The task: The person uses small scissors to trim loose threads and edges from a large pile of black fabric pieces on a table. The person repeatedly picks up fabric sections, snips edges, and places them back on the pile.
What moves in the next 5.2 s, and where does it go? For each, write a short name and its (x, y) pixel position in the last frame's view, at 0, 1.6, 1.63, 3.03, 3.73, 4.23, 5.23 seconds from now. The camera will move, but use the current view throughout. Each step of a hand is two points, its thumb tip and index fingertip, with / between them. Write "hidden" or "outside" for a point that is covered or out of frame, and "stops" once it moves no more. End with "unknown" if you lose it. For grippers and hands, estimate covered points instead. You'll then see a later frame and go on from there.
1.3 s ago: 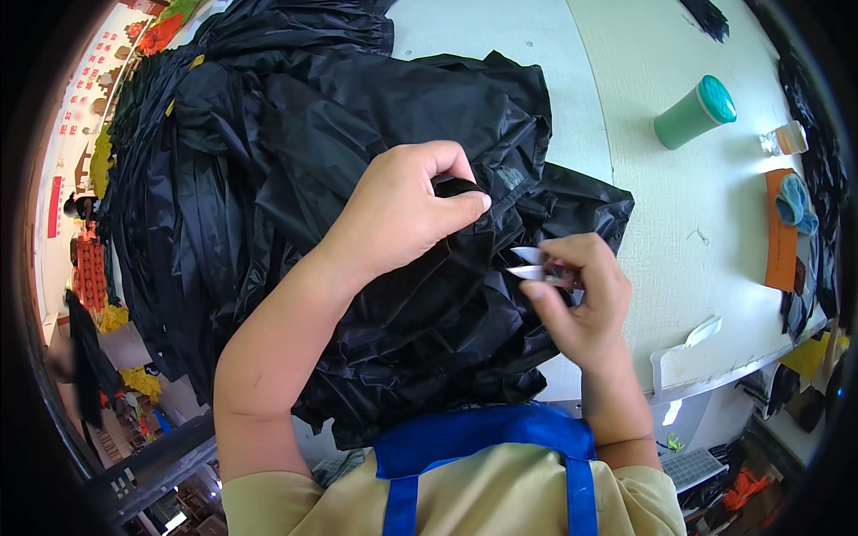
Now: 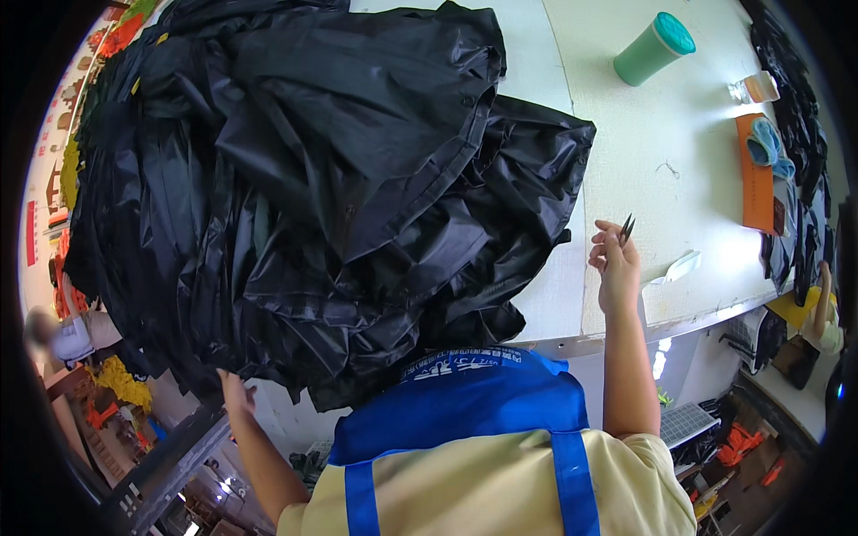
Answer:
small thread scissors: (626, 230) (353, 320) (354, 319) (435, 227) (406, 312) (396, 343) (395, 359)
bunch of black fabric garments: (308, 188) (308, 188) (308, 188) (293, 175) (352, 184) (370, 137) (414, 216)
left hand: (231, 358)/(225, 355) (188, 298)/(154, 297) (193, 295)/(161, 293) (186, 261)/(171, 259) (374, 242)/(402, 234) (410, 224)/(410, 171) (239, 330)/(207, 327)
right hand: (609, 230)/(594, 227) (359, 308)/(327, 290) (360, 314)/(330, 301) (451, 224)/(407, 195) (483, 279)/(469, 253) (407, 338)/(397, 333) (400, 377)/(403, 360)

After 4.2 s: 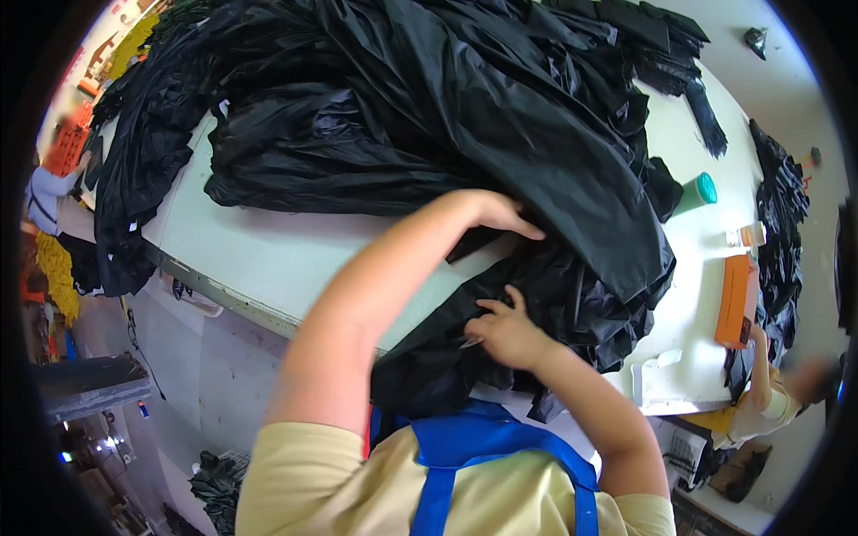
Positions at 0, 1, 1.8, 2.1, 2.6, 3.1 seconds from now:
small thread scissors: (471, 343) (481, 351) (680, 300) (681, 301) (671, 274) hidden
bunch of black fabric garments: (536, 167) (562, 230) stops
left hand: (538, 241)/(532, 208) (274, 278)/(236, 255) (334, 397)/(317, 371) (372, 457)/(362, 442) (377, 465)/(369, 454) (398, 469)/(389, 461)
right hand: (484, 340)/(475, 334) (487, 367)/(485, 356) (673, 302)/(680, 301) (676, 299)/(683, 298) (672, 290)/(676, 267) (684, 335)/(689, 323)

